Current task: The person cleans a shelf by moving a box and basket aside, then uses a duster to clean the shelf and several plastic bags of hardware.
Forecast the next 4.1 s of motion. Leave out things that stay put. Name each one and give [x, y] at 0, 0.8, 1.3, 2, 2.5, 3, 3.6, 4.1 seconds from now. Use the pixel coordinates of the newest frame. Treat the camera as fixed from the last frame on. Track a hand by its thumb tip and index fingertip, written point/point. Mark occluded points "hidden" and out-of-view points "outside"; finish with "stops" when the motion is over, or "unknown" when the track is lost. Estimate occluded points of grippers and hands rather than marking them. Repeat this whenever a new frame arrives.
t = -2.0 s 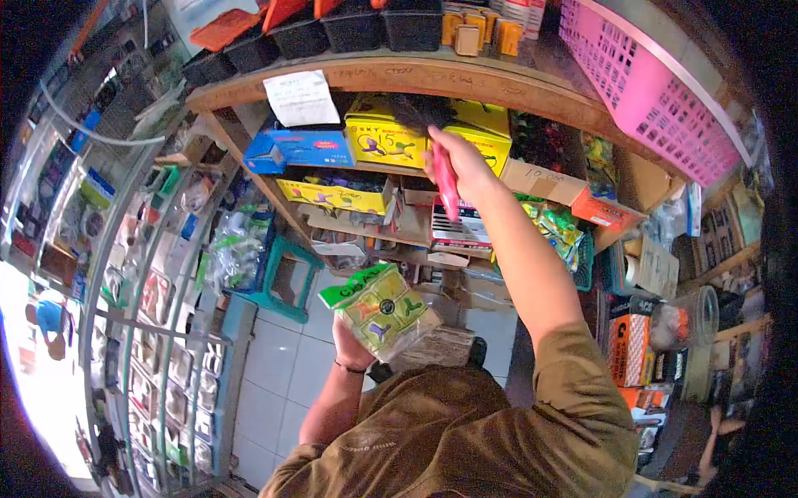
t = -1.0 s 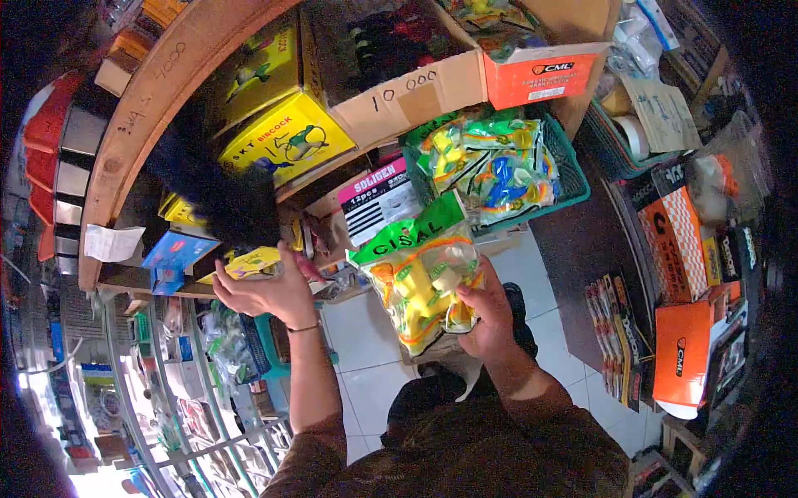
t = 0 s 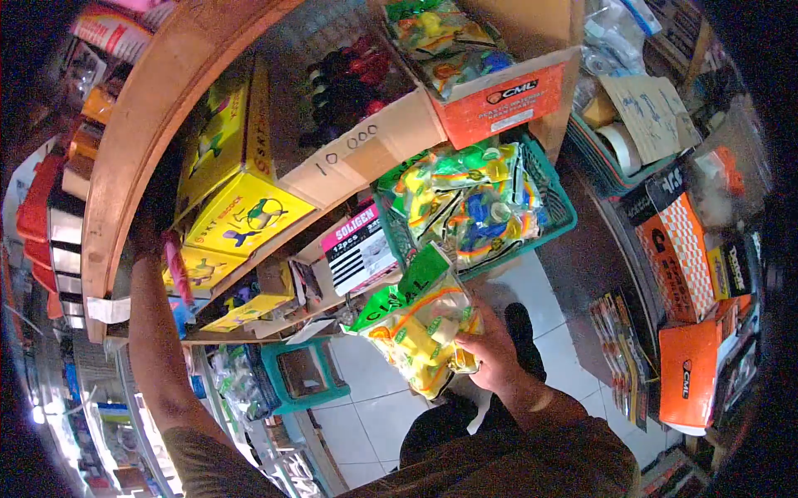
black feather duster with pink handle: [162, 212] [181, 254] [181, 254] [181, 254] [165, 267] [218, 317] [554, 288] [536, 297]
CISAL bag of yellow taps: [418, 324] [453, 92] [445, 21] [445, 29] stops
left hand: [148, 214]/[143, 212] [318, 83]/[373, 79] [419, 30]/[403, 14] [249, 316]/[245, 303] [269, 473]/[277, 472] [291, 375]/[285, 345] [444, 193]/[425, 182] [450, 219]/[443, 198]
right hand: [455, 338]/[451, 298] [498, 122]/[507, 63] [523, 142]/[531, 100] [381, 322]/[379, 302] [175, 301]/[184, 311] [347, 412]/[335, 388] [575, 398]/[580, 397] [631, 347]/[619, 361]

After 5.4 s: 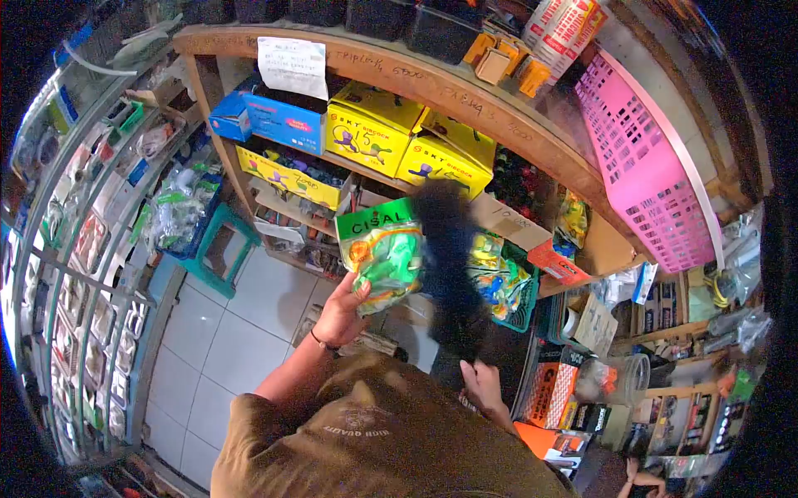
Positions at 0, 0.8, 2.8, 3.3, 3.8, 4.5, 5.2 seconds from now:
black feather duster with pink handle: [451, 280] [382, 321] [417, 311] [382, 337] [442, 169] [418, 154] [418, 154]
CISAL bag of green taps: [382, 254] [381, 255] [332, 280] [344, 264] [334, 313] [529, 291] [569, 231]
left hand: [363, 279]/[375, 268] [364, 297]/[364, 276] [320, 275]/[338, 261] [319, 267]/[351, 254] [312, 298]/[355, 288] [511, 337]/[530, 294] [578, 250]/[566, 242]
right hand: [459, 370]/[469, 378] [441, 377]/[454, 383] [453, 392]/[460, 394] [448, 394]/[461, 393] [447, 212]/[448, 230] [552, 327]/[545, 306] [564, 306]/[569, 299]

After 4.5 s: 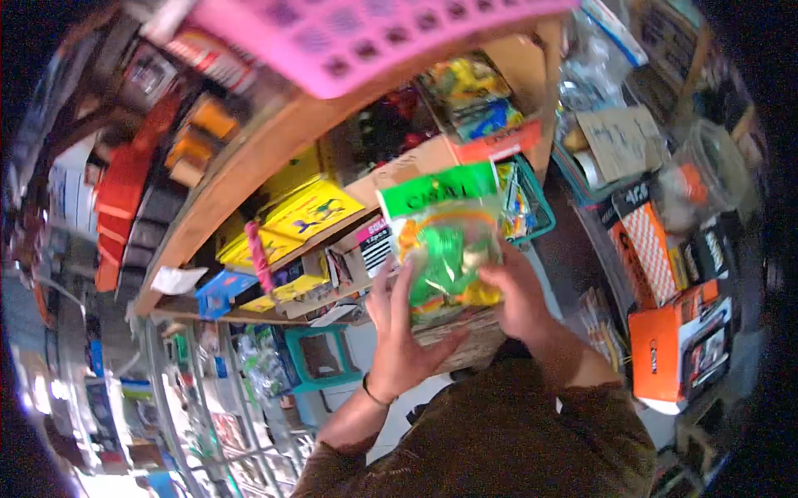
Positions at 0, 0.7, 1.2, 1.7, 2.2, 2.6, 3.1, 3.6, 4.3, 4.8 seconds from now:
black feather duster with pink handle: [254, 243] [254, 243] [254, 243] [254, 243] [254, 243] [290, 302] [384, 364] [399, 353] [325, 365] [391, 331]
CISAL bag of green taps: [443, 237] [475, 95] [473, 93] stops
CISAL bag of blue taps: hidden [526, 190] [489, 214] [482, 225] [340, 396] [308, 397] [320, 348] [312, 335] [371, 400] [312, 372]
left hand: [443, 317]/[410, 265] [483, 111]/[474, 115] [461, 212]/[446, 212] [436, 237]/[443, 232] [335, 411]/[336, 382] [288, 408]/[304, 385] [293, 374]/[315, 347] [294, 368]/[319, 338] [335, 374]/[344, 353] [293, 374]/[296, 353]
right hand: [478, 270]/[465, 241] [538, 181]/[535, 167] [486, 222]/[497, 209] [490, 231]/[495, 228] [266, 256]/[282, 264] [375, 349]/[396, 359] [470, 394]/[494, 387] [492, 387]/[512, 379] [415, 395]/[421, 378] [473, 397]/[495, 389]

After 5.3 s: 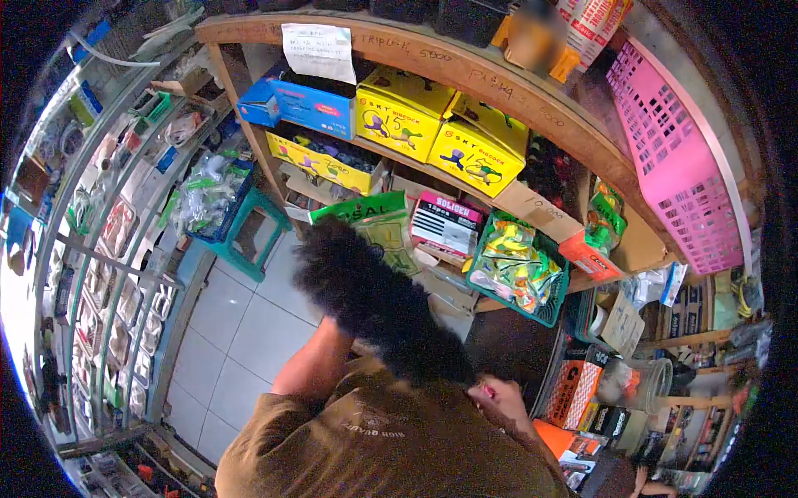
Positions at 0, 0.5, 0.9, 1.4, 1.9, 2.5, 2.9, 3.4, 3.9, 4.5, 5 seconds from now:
black feather duster with pink handle: [387, 314] [470, 161] [435, 130] [427, 148] stops
CISAL bag of blue taps: [377, 237] [348, 283] [362, 304] [469, 299] [591, 221] [614, 204] [621, 215] hidden hidden [610, 206] [610, 206]
CISAL bag of yellow taps: hidden hidden hidden hidden hidden hidden hidden [536, 270] [525, 258] [492, 303] [353, 338]
left hand: [350, 248]/[367, 221] [304, 269]/[339, 250] [322, 291]/[356, 276] [450, 282]/[466, 280] [591, 252]/[607, 224] [611, 206]/[619, 200] [615, 225]/[624, 219] [526, 267]/[533, 256] [504, 280]/[514, 271] [481, 321]/[480, 281] [325, 329]/[343, 313]
right hand: [470, 390]/[478, 392] [487, 228]/[474, 247] [427, 111]/[428, 117] [462, 342]/[492, 299] [602, 287]/[613, 274] [592, 265]/[601, 264] [592, 267]/[603, 264] [544, 294]/[547, 290] [542, 268]/[540, 271] [509, 307]/[511, 291] [441, 188]/[424, 201]

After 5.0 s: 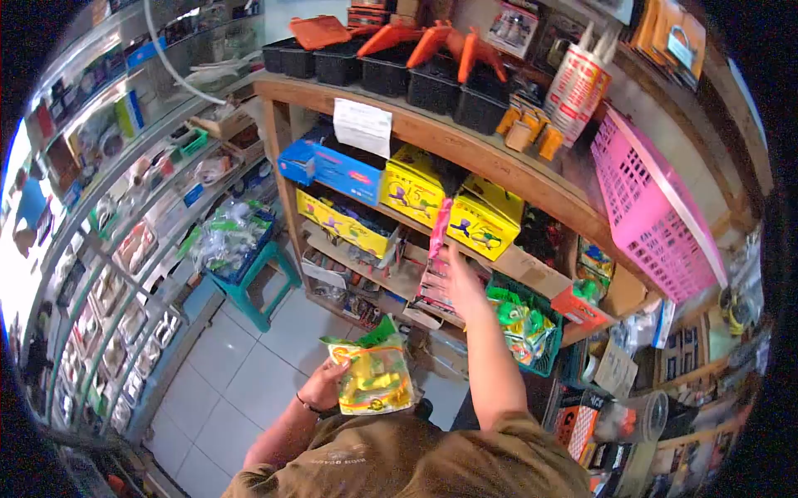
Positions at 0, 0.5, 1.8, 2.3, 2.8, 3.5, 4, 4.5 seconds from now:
black feather duster with pink handle: [445, 205] [374, 353] [480, 349] [467, 389] [432, 377] [434, 358] [450, 239] [433, 204]
CISAL bag of yellow taps: [372, 371] [376, 308] [441, 320] [435, 317] [442, 320] [436, 300] [381, 347] [367, 365]
left hand: [348, 360]/[363, 350] [331, 317]/[355, 315] [426, 297]/[455, 301] [414, 304]/[422, 307] [418, 316]/[431, 309] [389, 297]/[420, 289] [350, 321]/[394, 317] [339, 332]/[374, 334]
right hand: [453, 248]/[438, 259] [456, 406]/[454, 410] [503, 439]/[502, 446] [491, 438]/[490, 446] [491, 436]/[488, 444] [491, 436]/[489, 445] [475, 322]/[467, 341] [420, 342]/[431, 325]

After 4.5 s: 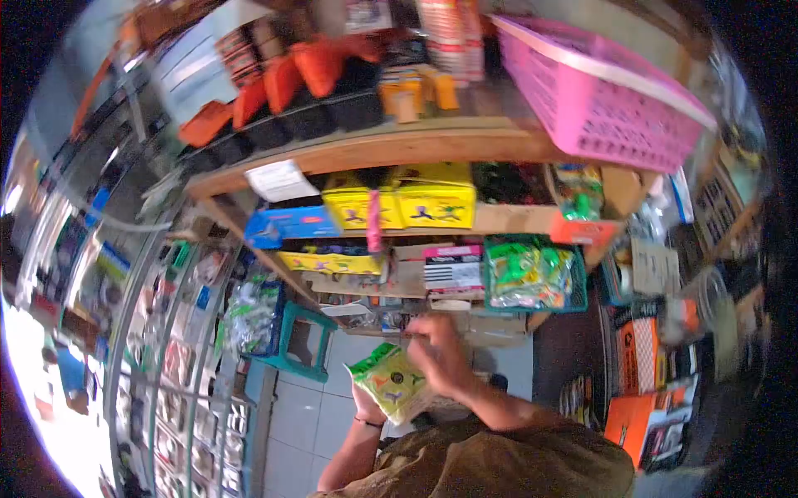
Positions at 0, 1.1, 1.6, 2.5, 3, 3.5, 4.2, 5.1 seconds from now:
black feather duster with pink handle: [374, 209] [374, 209] [374, 209] [374, 209] [374, 209] [406, 260] [477, 331] [469, 333]
CISAL bag of yellow taps: [390, 381] [579, 191] [588, 200] [579, 191] stops
CISAL bag of green taps: [511, 265] [511, 265] [511, 265] [518, 281] [405, 383] [378, 355] [417, 335] [420, 315]
left hand: [352, 364]/[385, 352] [562, 178]/[565, 175] [582, 193]/[590, 185] [499, 301]/[496, 291] [378, 376]/[397, 370] [334, 363]/[359, 347] [379, 327]/[408, 313] [381, 310]/[415, 295]
right hand: [409, 349]/[415, 327] [599, 240]/[614, 222] [606, 225]/[608, 217] [538, 294]/[541, 288] [434, 264]/[428, 278] [454, 338]/[464, 354] [532, 401]/[545, 408] [536, 389]/[541, 391]

